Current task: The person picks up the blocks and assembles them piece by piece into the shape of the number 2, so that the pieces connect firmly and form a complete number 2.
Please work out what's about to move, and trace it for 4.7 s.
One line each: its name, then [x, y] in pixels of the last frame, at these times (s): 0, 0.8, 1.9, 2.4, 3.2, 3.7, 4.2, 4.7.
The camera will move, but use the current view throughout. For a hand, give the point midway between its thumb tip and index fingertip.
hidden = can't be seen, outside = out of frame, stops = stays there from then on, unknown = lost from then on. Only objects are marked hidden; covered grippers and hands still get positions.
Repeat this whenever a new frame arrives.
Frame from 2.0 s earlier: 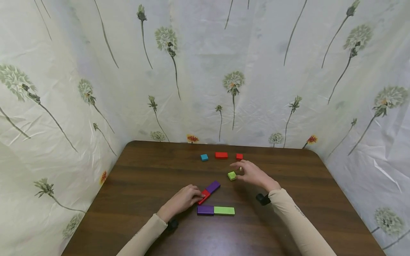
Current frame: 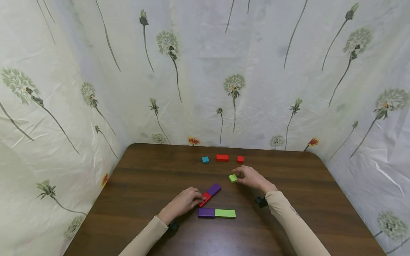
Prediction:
small lime green square block: [233, 178] [233, 179] [231, 179] [229, 179] [227, 180] [225, 180] [224, 182] [222, 182]
right hand: [242, 174] [241, 176] [239, 176] [237, 177] [234, 178] [233, 178] [231, 179] [230, 180]

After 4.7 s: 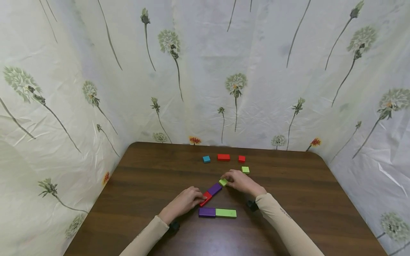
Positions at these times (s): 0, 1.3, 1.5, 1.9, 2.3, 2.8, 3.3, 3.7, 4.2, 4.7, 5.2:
right hand: [231, 180] [230, 179] [232, 178] [234, 175] [239, 170] [247, 165] [253, 165] [258, 166] [257, 167] [255, 167] [254, 168]

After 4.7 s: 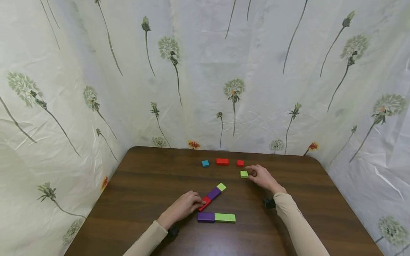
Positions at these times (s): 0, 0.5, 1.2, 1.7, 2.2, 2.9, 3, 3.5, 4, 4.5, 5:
small lime green square block: [244, 174] [244, 174] [243, 174] [242, 175] [240, 176] [237, 177] [237, 177] [233, 179] [229, 180] [226, 182] [225, 183]
right hand: [254, 171] [252, 172] [251, 172] [250, 172] [248, 173] [245, 174] [245, 174] [241, 175] [237, 176] [234, 177] [233, 178]

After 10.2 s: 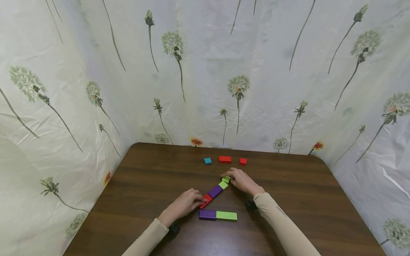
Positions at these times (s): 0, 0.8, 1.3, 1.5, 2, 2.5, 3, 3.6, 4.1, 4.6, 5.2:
right hand: [234, 176] [235, 176] [235, 176] [235, 176] [237, 175] [241, 172] [244, 168] [250, 160] [252, 159] [254, 156] [255, 155]

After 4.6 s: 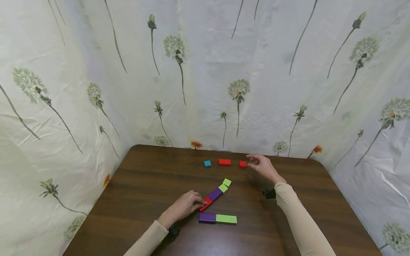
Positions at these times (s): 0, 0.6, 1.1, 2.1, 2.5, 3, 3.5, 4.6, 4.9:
small red square block: [243, 164] [243, 164] [243, 164] [242, 164] [242, 166] [240, 168] [240, 168] [235, 171] [232, 173]
right hand: [253, 159] [255, 158] [253, 160] [250, 163] [249, 164] [248, 166] [248, 167] [244, 169] [241, 170]

